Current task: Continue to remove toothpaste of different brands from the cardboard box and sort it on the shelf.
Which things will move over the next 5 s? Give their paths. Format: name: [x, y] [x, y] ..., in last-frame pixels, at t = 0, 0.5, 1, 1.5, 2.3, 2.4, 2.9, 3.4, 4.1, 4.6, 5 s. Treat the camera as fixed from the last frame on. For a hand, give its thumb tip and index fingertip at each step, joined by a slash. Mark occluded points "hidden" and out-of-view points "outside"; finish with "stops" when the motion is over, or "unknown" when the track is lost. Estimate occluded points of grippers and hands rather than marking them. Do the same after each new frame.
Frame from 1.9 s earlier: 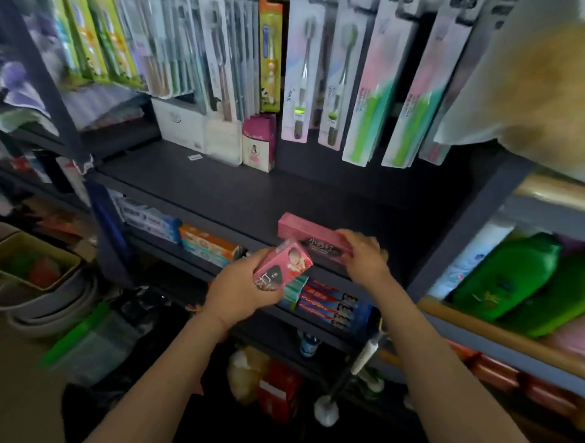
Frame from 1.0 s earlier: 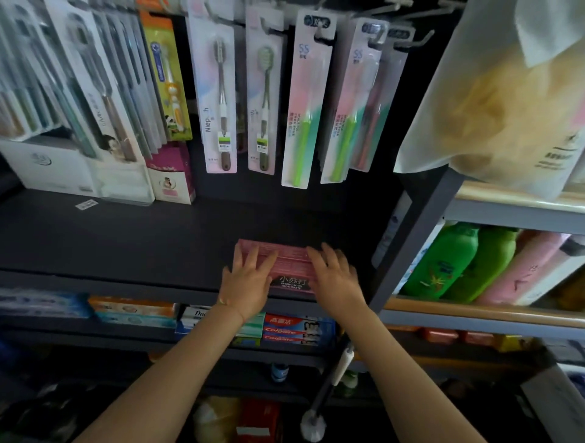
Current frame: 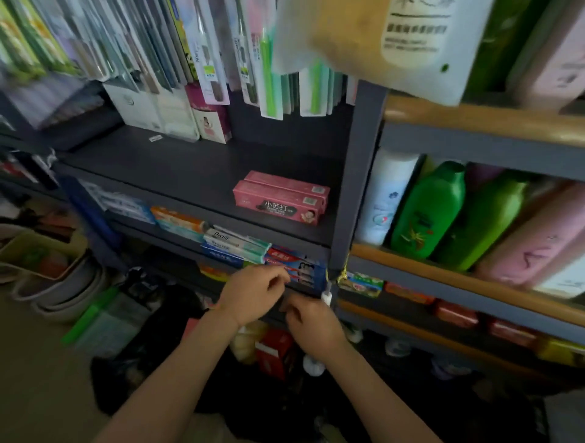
pink toothpaste box: hidden hidden outside outside outside hidden outside hidden hidden outside [221, 303]
pink toothpaste box: hidden hidden outside outside outside outside outside outside outside [331, 416] [265, 229]
left hand: [282, 278]/[289, 279] outside outside outside outside outside outside outside outside [283, 442]/[301, 408] [235, 268]/[231, 272]
right hand: [291, 308]/[284, 309] outside outside outside outside outside outside outside outside outside [273, 262]/[282, 250]

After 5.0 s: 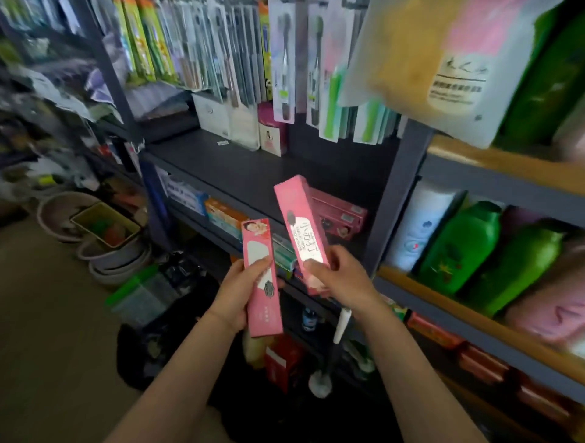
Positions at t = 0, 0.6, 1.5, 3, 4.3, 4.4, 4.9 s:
pink toothpaste box: [261, 277] [269, 220] [314, 216] [315, 221] stops
pink toothpaste box: [303, 234] [318, 215] [322, 206] stops
left hand: [271, 260]/[266, 265] [280, 232]/[288, 205] [318, 223]/[336, 201] outside outside outside outside
right hand: [305, 261]/[315, 255] [330, 234]/[347, 220] [331, 247]/[349, 234] outside outside outside outside

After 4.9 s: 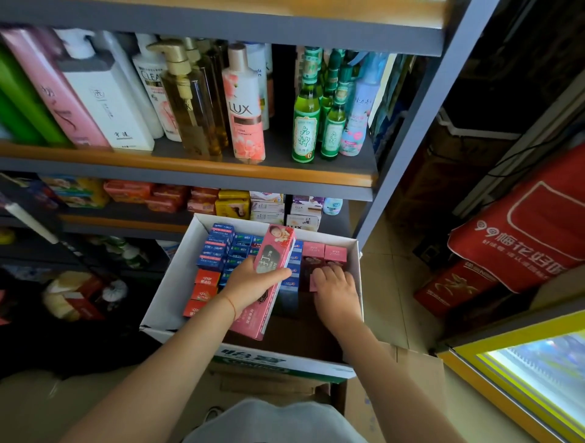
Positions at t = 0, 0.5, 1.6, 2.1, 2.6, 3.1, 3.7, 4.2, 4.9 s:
pink toothpaste box: [263, 282] [229, 277] outside outside outside outside outside outside outside
pink toothpaste box: [320, 278] [292, 287] outside outside outside outside outside outside outside
left hand: [291, 267]/[280, 264] [259, 257]/[256, 254] outside outside outside outside outside outside outside
right hand: [322, 295]/[318, 284] [299, 219]/[297, 221] outside outside outside outside outside outside outside

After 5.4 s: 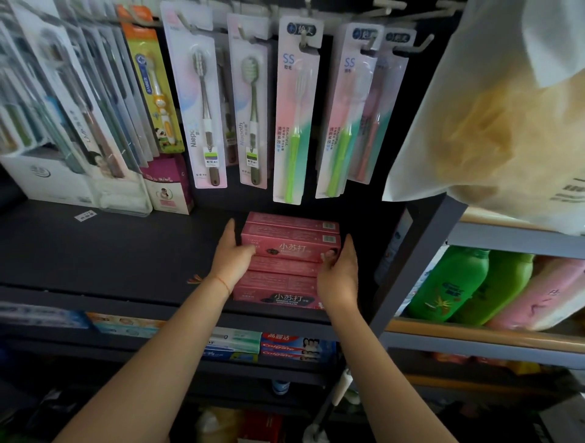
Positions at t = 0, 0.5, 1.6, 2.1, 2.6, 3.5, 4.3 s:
left hand: [257, 247]/[238, 219] [301, 313]/[311, 313] outside outside outside outside outside
right hand: [329, 258]/[342, 233] [329, 353]/[314, 357] outside outside outside outside outside

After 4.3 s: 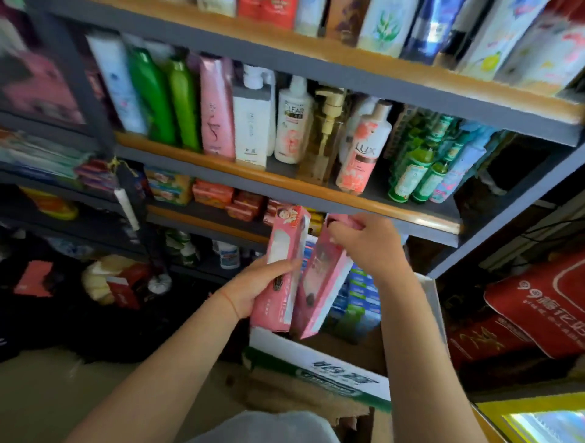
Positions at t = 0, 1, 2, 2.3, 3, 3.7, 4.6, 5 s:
pink toothpaste box: [280, 269] outside outside outside [43, 79] [45, 86] stops
pink toothpaste box: [324, 276] outside [80, 89] [56, 74] [57, 67] [57, 67] hidden hidden
left hand: [302, 267]/[300, 260] outside outside outside [48, 91]/[57, 71] [33, 199]/[42, 201] [262, 293]/[268, 291] [349, 317]/[349, 295]
right hand: [328, 223]/[339, 241] outside [60, 97]/[52, 70] [31, 58]/[35, 39] [52, 91]/[72, 72] [56, 188]/[57, 194] [299, 304]/[295, 299] [371, 315]/[372, 303]

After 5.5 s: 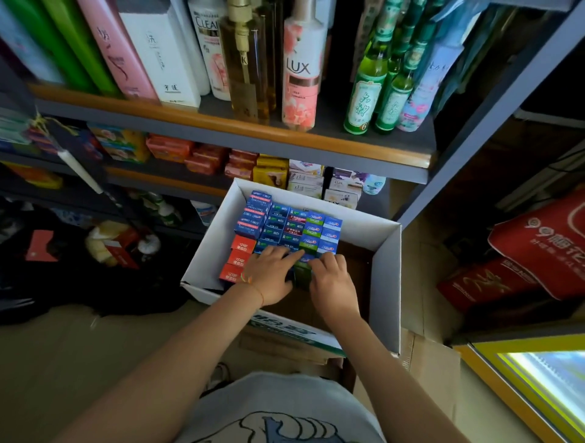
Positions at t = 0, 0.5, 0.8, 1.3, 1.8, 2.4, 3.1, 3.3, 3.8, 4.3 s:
blue Crest toothpaste box: [321, 264] [321, 264] [321, 279] [283, 256] [291, 269] [292, 263] [223, 247] [143, 258] outside outside
blue Crest toothpaste box: [327, 247] [327, 247] [327, 247] [327, 247] [332, 260] [329, 257] [268, 236] [188, 254] outside outside
left hand: [293, 277]/[302, 243] [296, 275]/[304, 240] [297, 277]/[306, 240] [312, 245]/[305, 235] [314, 241]/[311, 245] [309, 223]/[317, 238] [220, 207]/[250, 214] [142, 216]/[176, 228] outside outside
right hand: [314, 286]/[312, 268] [323, 281]/[327, 260] [321, 269]/[327, 253] [346, 221]/[338, 220] [338, 272]/[341, 261] [354, 194]/[346, 201] [286, 193]/[278, 198] [197, 188]/[192, 199] outside outside

